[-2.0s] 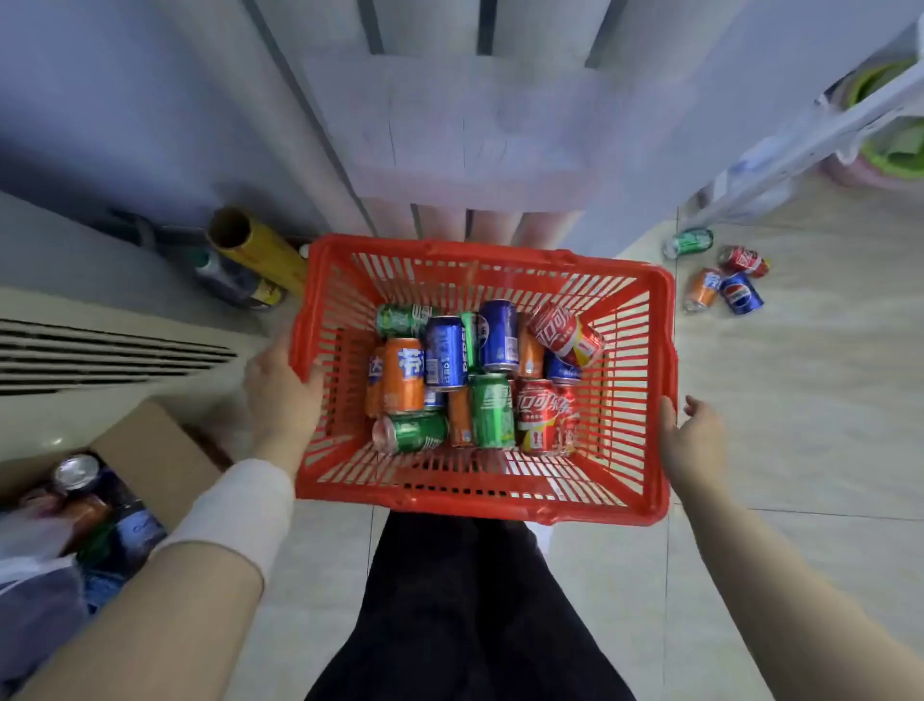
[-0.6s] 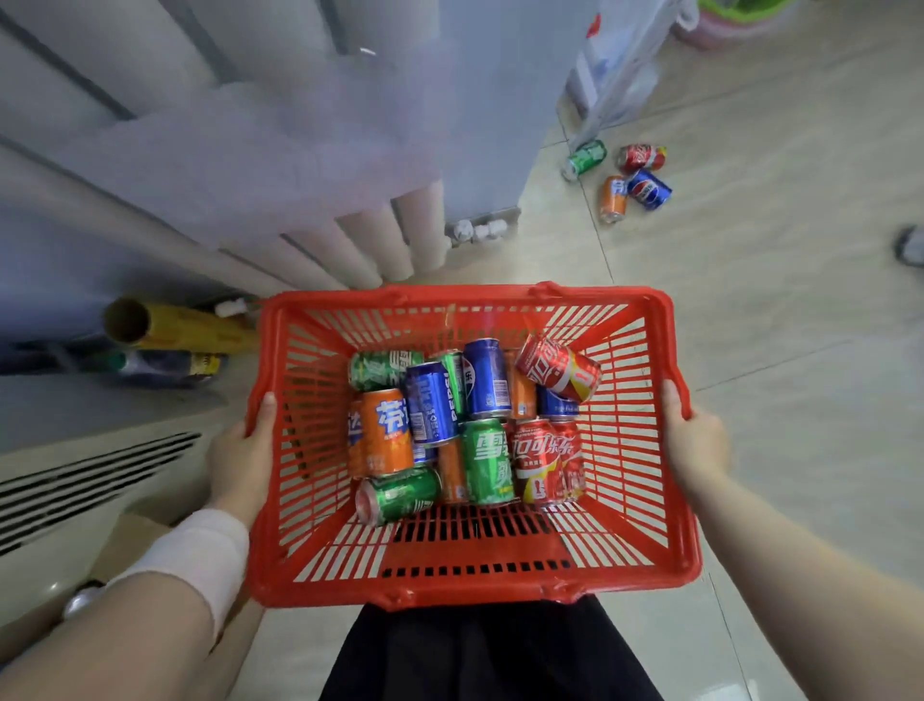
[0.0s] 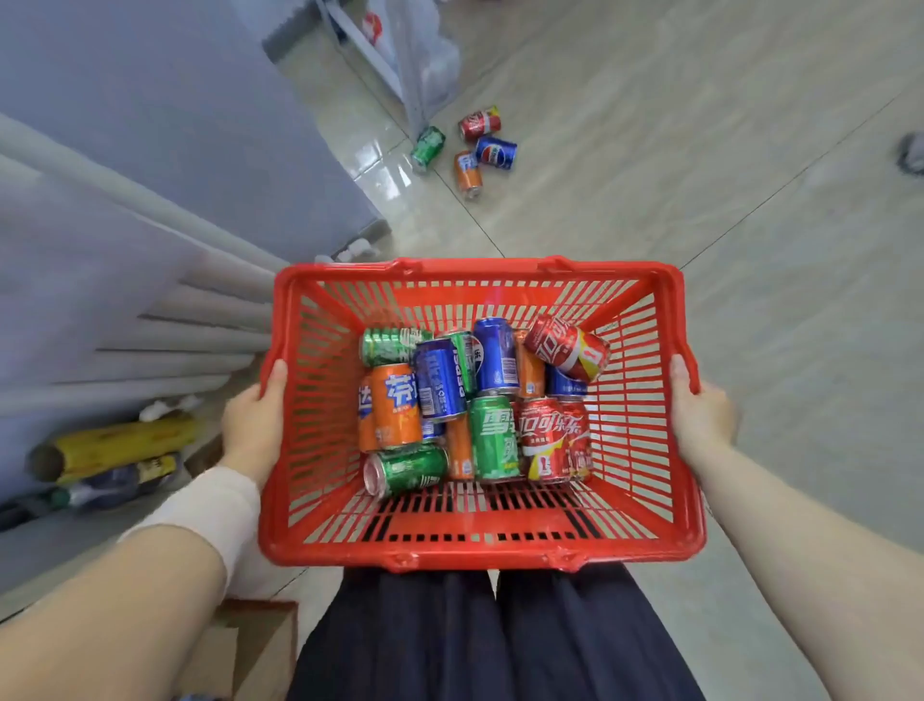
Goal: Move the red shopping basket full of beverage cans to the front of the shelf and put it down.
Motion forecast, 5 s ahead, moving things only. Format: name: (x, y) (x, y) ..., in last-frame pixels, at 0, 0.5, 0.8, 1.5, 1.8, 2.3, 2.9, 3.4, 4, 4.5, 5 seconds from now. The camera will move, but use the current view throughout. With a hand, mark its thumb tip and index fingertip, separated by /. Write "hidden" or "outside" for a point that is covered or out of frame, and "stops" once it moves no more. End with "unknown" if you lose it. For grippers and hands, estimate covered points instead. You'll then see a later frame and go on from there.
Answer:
red plastic shopping basket: (482, 413) (644, 261) (705, 151) outside outside outside outside outside outside outside outside
orange Fanta can: (396, 405) (546, 214) (607, 104) outside outside outside outside (602, 2) (600, 7) (600, 7) outside
blue Pepsi can: (439, 380) (596, 215) (655, 108) outside outside outside outside outside outside outside outside
green Sprite can: (494, 437) (618, 313) (663, 225) outside outside outside (684, 13) (647, 17) (644, 18) (646, 20) (646, 26)
red Coca-Cola can: (543, 439) (665, 337) (706, 255) (811, 14) outside outside (708, 7) (668, 8) stops
left hand: (279, 358)/(296, 390) (462, 133)/(462, 175) (530, 6)/(522, 58) outside outside outside outside/(579, 12) (561, 4)/(559, 36) (560, 16)/(554, 47) (561, 15)/(558, 46) outside/(570, 17)
right hand: (681, 354)/(670, 388) (906, 243)/(858, 301) outside/(908, 209) outside outside outside outside outside outside outside outside

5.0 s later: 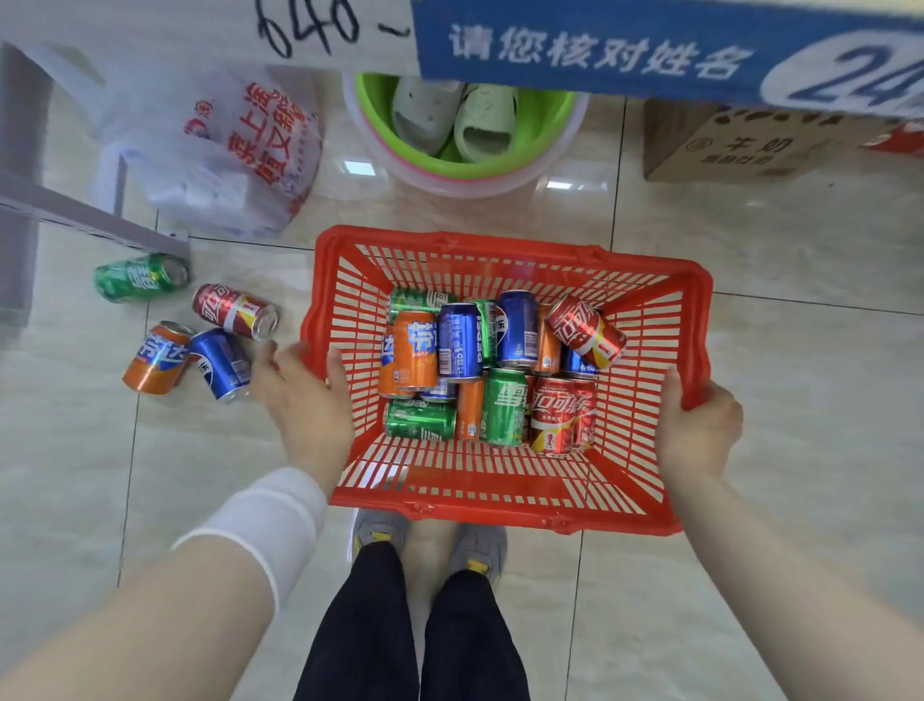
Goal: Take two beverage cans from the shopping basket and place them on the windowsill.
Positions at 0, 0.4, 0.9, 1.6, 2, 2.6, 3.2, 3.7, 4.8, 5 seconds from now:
orange Fanta can: (414, 350) (414, 350) (416, 343) (415, 389) (293, 640) hidden hidden hidden hidden hidden
blue Pepsi can: (459, 341) (459, 341) (457, 340) (480, 385) outside hidden hidden hidden hidden hidden
left hand: (327, 348)/(301, 346) (406, 395)/(393, 370) (442, 367)/(394, 332) (433, 406)/(411, 375) outside/(346, 541) unknown
right hand: (678, 360)/(680, 386) (536, 384)/(558, 374) (438, 325)/(485, 307) (474, 364)/(488, 349) outside/(474, 543) unknown

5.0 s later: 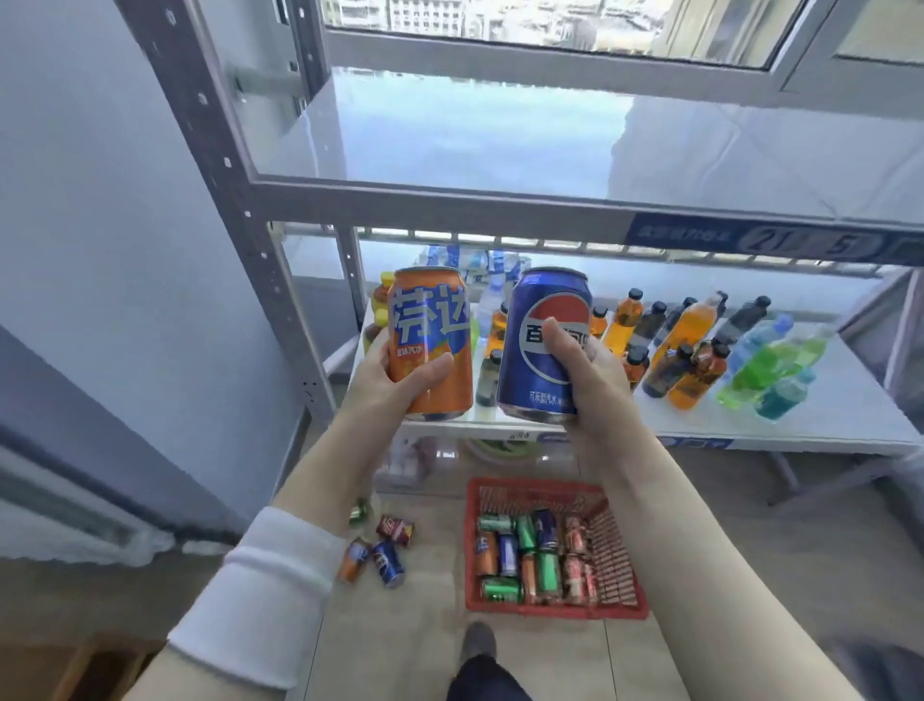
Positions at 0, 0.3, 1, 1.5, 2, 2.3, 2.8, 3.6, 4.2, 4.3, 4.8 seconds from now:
orange Fanta can: (430, 343) (455, 233) (392, 90) (378, 77) (371, 72) stops
blue Pepsi can: (546, 345) (575, 229) (487, 87) (452, 68) (426, 64) (421, 64) stops
left hand: (457, 365)/(436, 327) (491, 229)/(462, 203) (410, 88)/(393, 50) (388, 78)/(373, 37) (381, 75)/(368, 33) (380, 74)/(363, 26) (378, 71)/(348, 26) (381, 70)/(354, 24) (382, 70)/(355, 24) (382, 71)/(355, 25) (387, 78)/(364, 37)
right hand: (530, 324)/(526, 328) (583, 180)/(558, 206) (458, 57)/(489, 47) (430, 53)/(457, 27) (406, 56)/(431, 26) (403, 57)/(425, 25) (405, 62)/(424, 37) (405, 59)/(422, 32) (405, 58)/(421, 32) (405, 58)/(422, 33) (404, 63)/(416, 43)

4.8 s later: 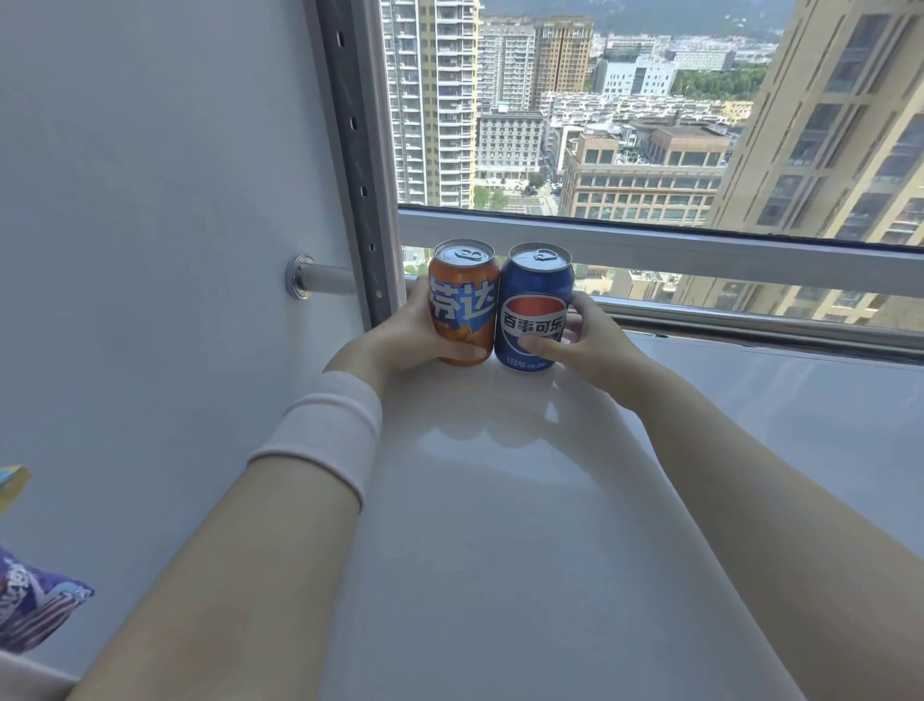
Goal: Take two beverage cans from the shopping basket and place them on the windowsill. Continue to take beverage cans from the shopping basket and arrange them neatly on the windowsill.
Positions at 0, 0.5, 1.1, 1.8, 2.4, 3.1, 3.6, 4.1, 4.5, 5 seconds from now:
left hand: (487, 358)/(456, 281) (487, 358)/(470, 299) (492, 356)/(470, 300) (490, 365)/(411, 297) outside unknown
right hand: (517, 338)/(538, 298) (521, 338)/(539, 298) (519, 340)/(536, 299) (552, 366)/(616, 304) outside unknown

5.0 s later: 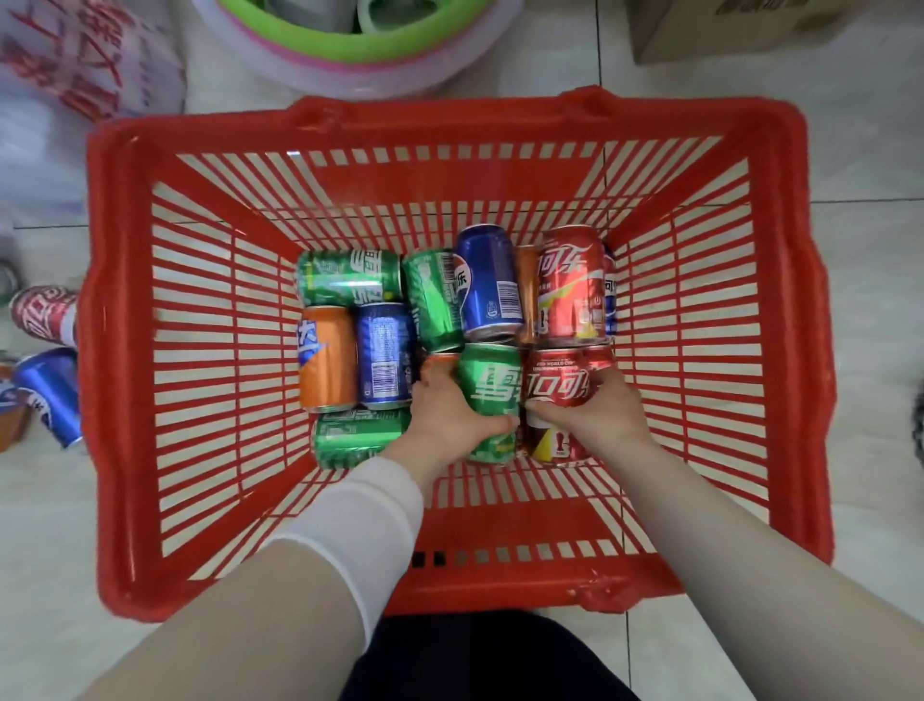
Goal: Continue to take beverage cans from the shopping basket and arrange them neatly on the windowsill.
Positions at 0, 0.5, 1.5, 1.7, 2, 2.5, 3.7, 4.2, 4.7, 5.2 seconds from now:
green Sprite can: (489, 400) (467, 485) hidden hidden hidden hidden hidden hidden hidden hidden
red Coca-Cola can: (556, 405) (574, 475) hidden hidden hidden hidden hidden hidden hidden hidden
left hand: (519, 417)/(451, 369) (506, 512)/(448, 436) unknown
right hand: (522, 405)/(579, 369) (541, 472)/(579, 424) unknown

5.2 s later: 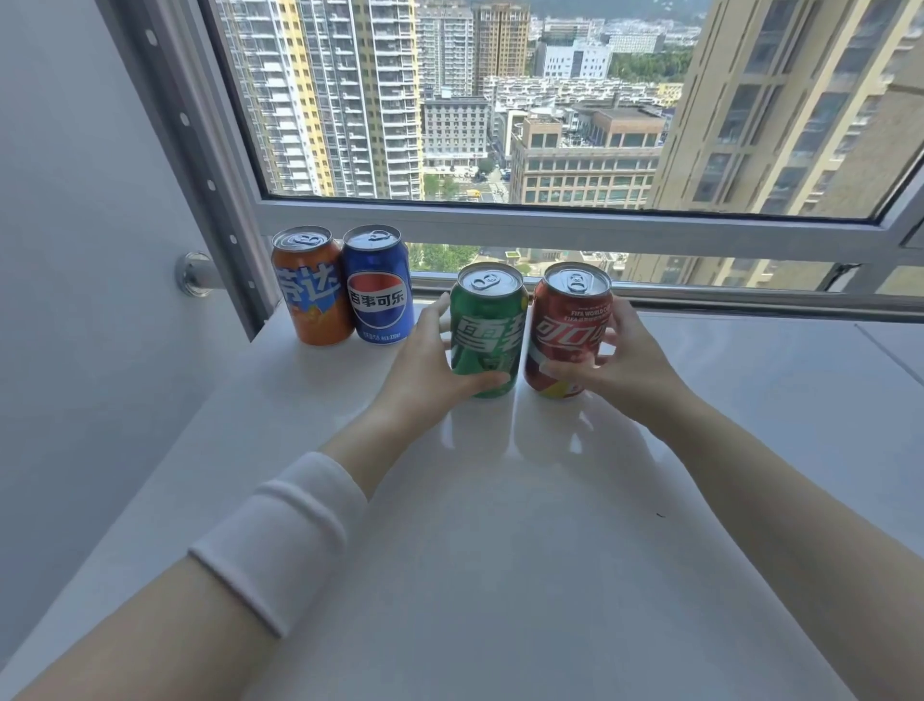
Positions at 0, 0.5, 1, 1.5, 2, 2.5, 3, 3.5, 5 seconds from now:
green Sprite can: (488, 330) (476, 310) (465, 299) (466, 298) (450, 287) (441, 283) (440, 283) (439, 285) outside
red Coca-Cola can: (567, 330) (554, 315) (534, 299) (532, 297) (515, 288) (502, 284) (502, 285) (502, 286) outside
left hand: (507, 378)/(462, 300) (501, 355)/(459, 306) (498, 338)/(435, 265) (486, 293)/(472, 226) (472, 285)/(459, 227) (456, 284)/(450, 227) (455, 285)/(452, 220) (452, 283)/(459, 219) outside
right hand: (540, 364)/(579, 294) (532, 354)/(564, 295) (513, 333)/(548, 285) (522, 311)/(556, 256) (506, 301)/(537, 247) (499, 298)/(521, 246) (500, 301)/(525, 249) (502, 312)/(526, 265) outside

